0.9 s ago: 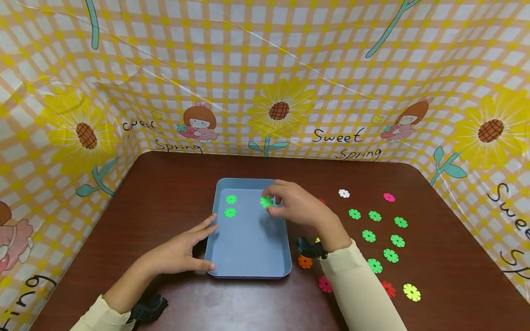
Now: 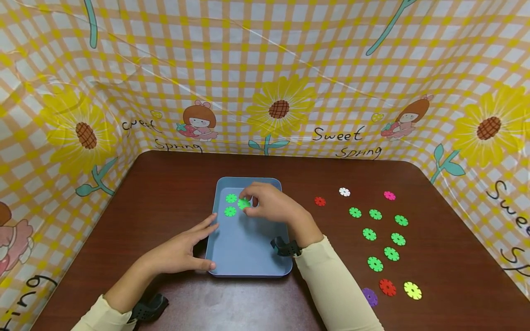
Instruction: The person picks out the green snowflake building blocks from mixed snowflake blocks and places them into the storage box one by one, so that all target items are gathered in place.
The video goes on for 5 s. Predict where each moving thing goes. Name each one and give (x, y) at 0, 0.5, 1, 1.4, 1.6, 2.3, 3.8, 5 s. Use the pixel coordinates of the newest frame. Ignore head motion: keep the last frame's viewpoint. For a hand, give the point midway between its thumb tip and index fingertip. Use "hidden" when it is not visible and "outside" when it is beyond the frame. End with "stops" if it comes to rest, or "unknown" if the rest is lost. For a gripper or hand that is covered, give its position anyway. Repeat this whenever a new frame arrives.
green snowflake block: (244, 203) (235, 210) (231, 216) (232, 222) stops
right hand: (256, 204) (246, 211) (244, 218) (245, 222) (244, 223) (244, 224) (253, 209) (323, 199)

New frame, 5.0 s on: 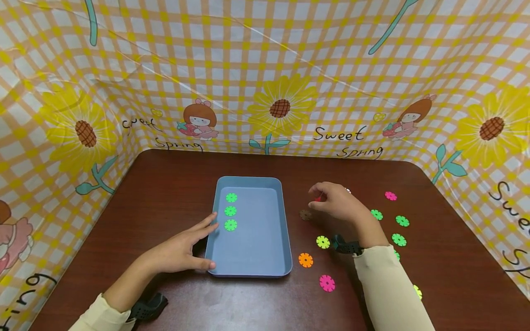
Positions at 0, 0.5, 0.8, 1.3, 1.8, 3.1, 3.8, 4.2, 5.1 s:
green snowflake block: (356, 213) (356, 213) (356, 213) (355, 212) (355, 211) (350, 211) (336, 204) (325, 203) (291, 203)
right hand: (324, 199) (351, 205) (361, 206) (364, 210) (366, 212) (360, 211) (347, 205) (338, 204) (303, 204)

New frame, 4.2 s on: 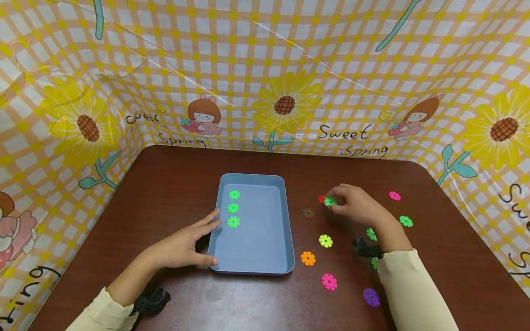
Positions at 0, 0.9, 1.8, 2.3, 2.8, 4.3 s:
green snowflake block: (330, 201) (296, 201) (259, 203) (242, 204) (233, 216) (233, 237)
right hand: (341, 203) (307, 203) (271, 206) (254, 206) (246, 218) (248, 236)

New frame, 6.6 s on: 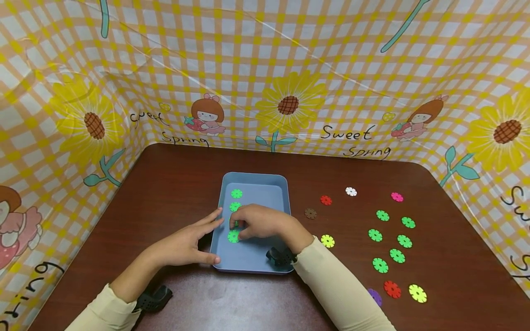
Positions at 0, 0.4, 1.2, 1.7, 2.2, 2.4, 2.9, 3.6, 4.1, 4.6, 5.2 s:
green snowflake block: (376, 235) (376, 235) (376, 235) (376, 235) (376, 235) (375, 235) (375, 234) (374, 233) (371, 231) (364, 230) (352, 225)
right hand: (250, 233) (267, 210) (341, 210) (372, 227) (385, 235) (383, 235) (384, 237) (383, 235) (379, 232) (374, 231) (362, 226)

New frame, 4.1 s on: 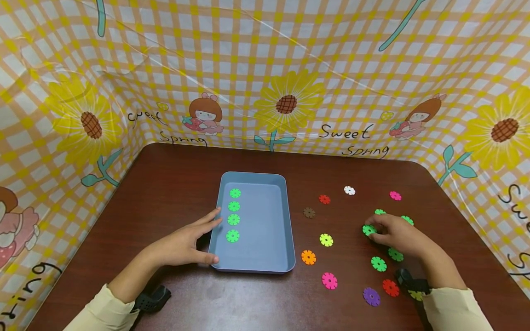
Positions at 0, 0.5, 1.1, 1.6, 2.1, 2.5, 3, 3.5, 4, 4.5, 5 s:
green snowflake block: (369, 230) (362, 229) (350, 224) (334, 221) (315, 219) (301, 218) (282, 223) (270, 222) (259, 232) (247, 244) (240, 251)
right hand: (377, 231) (372, 230) (360, 225) (344, 223) (326, 220) (313, 219) (294, 224) (282, 224) (271, 233) (260, 246) (253, 252)

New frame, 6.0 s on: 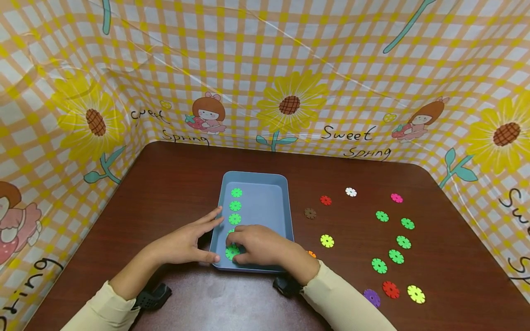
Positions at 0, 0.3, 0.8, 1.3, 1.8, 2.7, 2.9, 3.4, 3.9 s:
right hand: (246, 253) (246, 253) (248, 253) (251, 251) (284, 229) (360, 210) (372, 211) (389, 210) (392, 216)

